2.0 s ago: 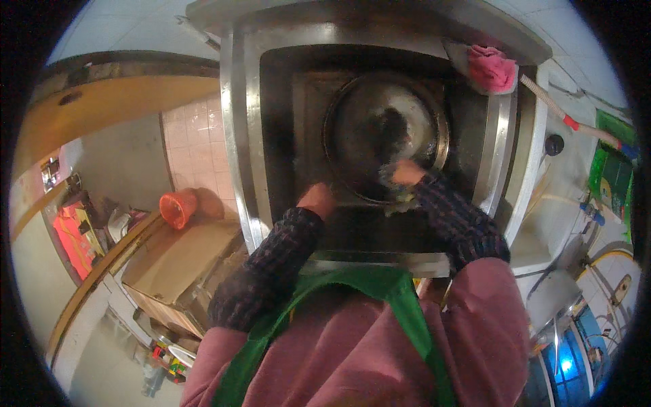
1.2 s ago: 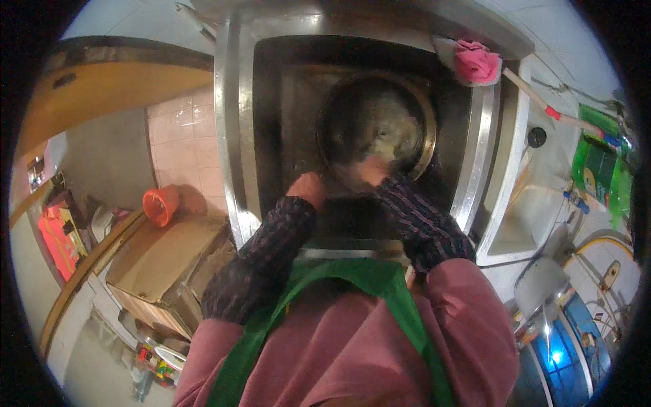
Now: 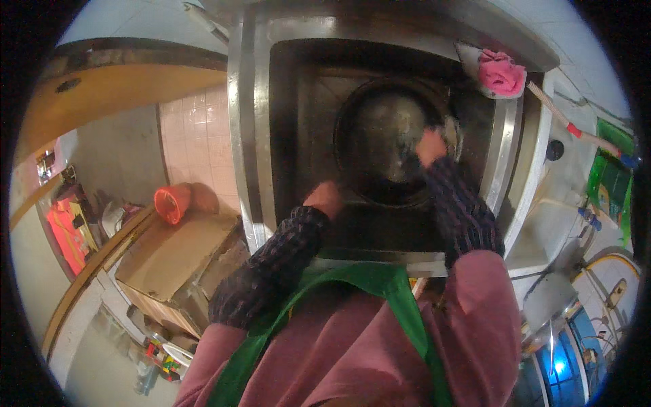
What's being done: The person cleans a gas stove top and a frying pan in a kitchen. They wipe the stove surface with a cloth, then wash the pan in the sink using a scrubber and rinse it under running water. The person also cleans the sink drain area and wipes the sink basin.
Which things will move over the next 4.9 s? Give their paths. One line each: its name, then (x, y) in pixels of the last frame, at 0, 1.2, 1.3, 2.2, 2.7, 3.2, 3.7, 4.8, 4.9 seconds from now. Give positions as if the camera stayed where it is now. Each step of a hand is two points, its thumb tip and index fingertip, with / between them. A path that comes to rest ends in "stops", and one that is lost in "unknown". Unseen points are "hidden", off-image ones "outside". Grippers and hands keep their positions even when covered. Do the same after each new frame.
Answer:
black frying pan: (395, 141) (415, 153) (412, 150) (434, 187) (455, 195) (451, 201) (475, 206) (480, 242) (479, 241)
steel wool scrubber: (432, 127) (422, 191) (423, 188) (423, 180) stops
cream corrugated water hose: (552, 201) (552, 201) (552, 201) (529, 184) (515, 175) (530, 209) (496, 183) (491, 171) (496, 207)
left hand: (337, 194)/(336, 195) (323, 195)/(341, 199) (329, 194)/(344, 199) (358, 293)/(351, 305) (386, 304)/(374, 303) (384, 313)/(379, 304) (368, 317)/(367, 307) (407, 303)/(380, 302) (428, 285)/(400, 287)
right hand: (412, 144)/(418, 139) (424, 197)/(428, 191) (424, 192)/(429, 186) (587, 202)/(584, 185) (531, 160)/(525, 161) (513, 180)/(506, 183) (465, 149)/(460, 133) (513, 200)/(507, 183) (518, 245)/(514, 223)

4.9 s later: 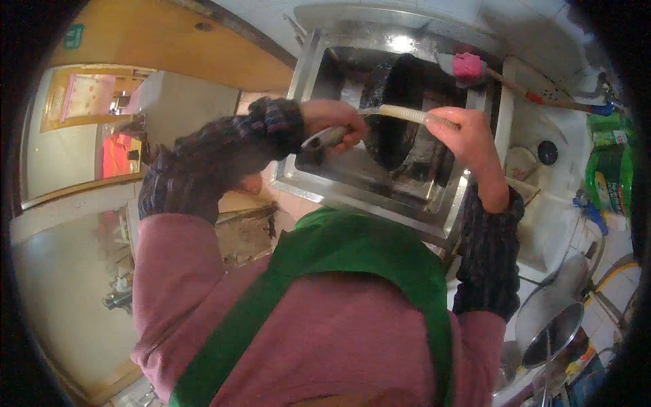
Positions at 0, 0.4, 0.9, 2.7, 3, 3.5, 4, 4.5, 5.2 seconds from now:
black frying pan: (395, 112) (409, 120) (413, 113) (390, 138) (389, 135) (393, 129) (385, 121) (388, 119) (371, 119)
cream corrugated water hose: (427, 118) (437, 121) (438, 111) (403, 92) (474, 150) (446, 141) (432, 153) (524, 201) (540, 193)
left hand: (359, 134)/(344, 141) (384, 132)/(391, 129) (366, 149)/(354, 147) (311, 136)/(314, 129) (312, 132)/(315, 129) (302, 150)/(303, 153) (300, 156)/(304, 154) (290, 148)/(290, 150) (282, 163)/(279, 155)
right hand: (432, 120)/(434, 116) (446, 128)/(447, 120) (439, 116)/(441, 110) (403, 94)/(408, 91) (476, 149)/(478, 151) (437, 134)/(441, 125) (437, 154)/(436, 145) (536, 188)/(526, 191) (584, 193)/(584, 192)

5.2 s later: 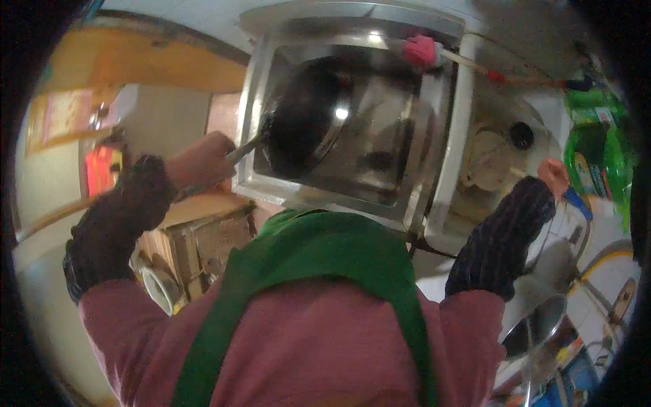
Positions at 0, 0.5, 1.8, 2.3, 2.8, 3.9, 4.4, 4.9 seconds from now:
black frying pan: (307, 118) (301, 129) outside outside outside outside stops
left hand: (227, 171)/(226, 163) (209, 170)/(215, 157) (252, 404)/(257, 402) outside outside outside outside outside
right hand: (564, 173)/(563, 172) (554, 197)/(547, 185) (249, 362)/(250, 362) (250, 371)/(251, 370) (264, 382)/(266, 381) (276, 390)/(276, 388) (273, 378)/(272, 375) (276, 389)/(276, 386)

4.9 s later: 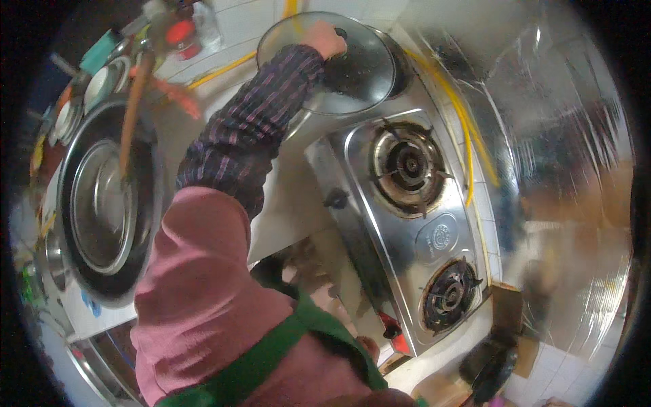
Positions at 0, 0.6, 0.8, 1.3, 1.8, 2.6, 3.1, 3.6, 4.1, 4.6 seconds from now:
steel wool scrubber: hidden hidden hidden hidden hidden hidden hidden (100, 362) (106, 353) (110, 344)
glass pan lid: (327, 64) (349, 58) (358, 60) (370, 64) (370, 64) (370, 64) hidden hidden hidden hidden
left hand: (337, 44)/(331, 38) (361, 44)/(358, 42) (365, 52)/(362, 49) (382, 34)/(374, 24) (307, 307)/(304, 318) (159, 391)/(165, 397) outside (125, 401)/(126, 401) (122, 368)/(122, 367) (126, 355)/(126, 353)
right hand: (358, 340)/(358, 338) (344, 351)/(342, 351) (342, 351)/(341, 351) (332, 349)/(331, 349) (330, 344)/(334, 340) (220, 375)/(222, 371) (158, 375)/(157, 372) (104, 354)/(105, 351) (111, 350)/(110, 348) (115, 340)/(116, 338)

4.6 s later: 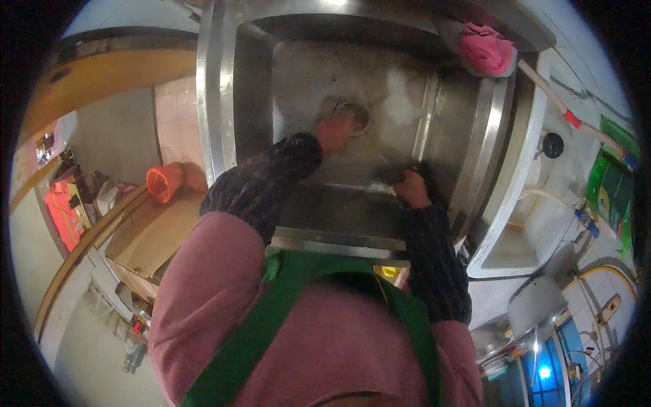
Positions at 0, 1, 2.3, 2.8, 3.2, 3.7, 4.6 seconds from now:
steel wool scrubber: (401, 173) (393, 188) (392, 192) (390, 192) (391, 194) (410, 170) hidden
clump of food scraps: hidden hidden hidden hidden (362, 118) (318, 126) hidden
left hand: (352, 131)/(354, 126) (366, 131)/(374, 124) (352, 135)/(353, 131) (356, 139)/(353, 134) (368, 124)/(363, 123) (309, 118)/(320, 123) (116, 221)/(121, 218)
right hand: (396, 183)/(397, 177) (396, 205)/(402, 191) (393, 212)/(400, 200) (395, 211)/(401, 201) (396, 217)/(402, 205) (414, 189)/(425, 178) (213, 161)/(211, 148)

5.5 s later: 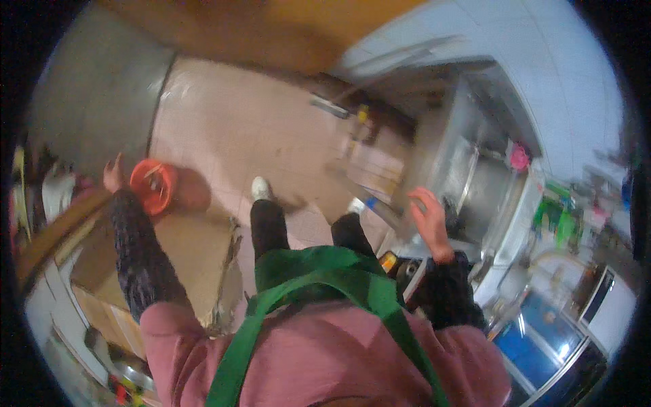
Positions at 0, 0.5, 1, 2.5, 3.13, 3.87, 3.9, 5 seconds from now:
left hand: (123, 153)/(113, 159) (460, 164)/(463, 156) (419, 177)/(423, 167) (425, 186)/(425, 185) (422, 179)/(426, 160) (447, 207)/(449, 201) (447, 204)/(449, 197) (418, 177)/(423, 169)
right hand: (417, 206)/(415, 195) (459, 240)/(462, 234) (454, 248)/(456, 242) (454, 246)/(457, 240) stops

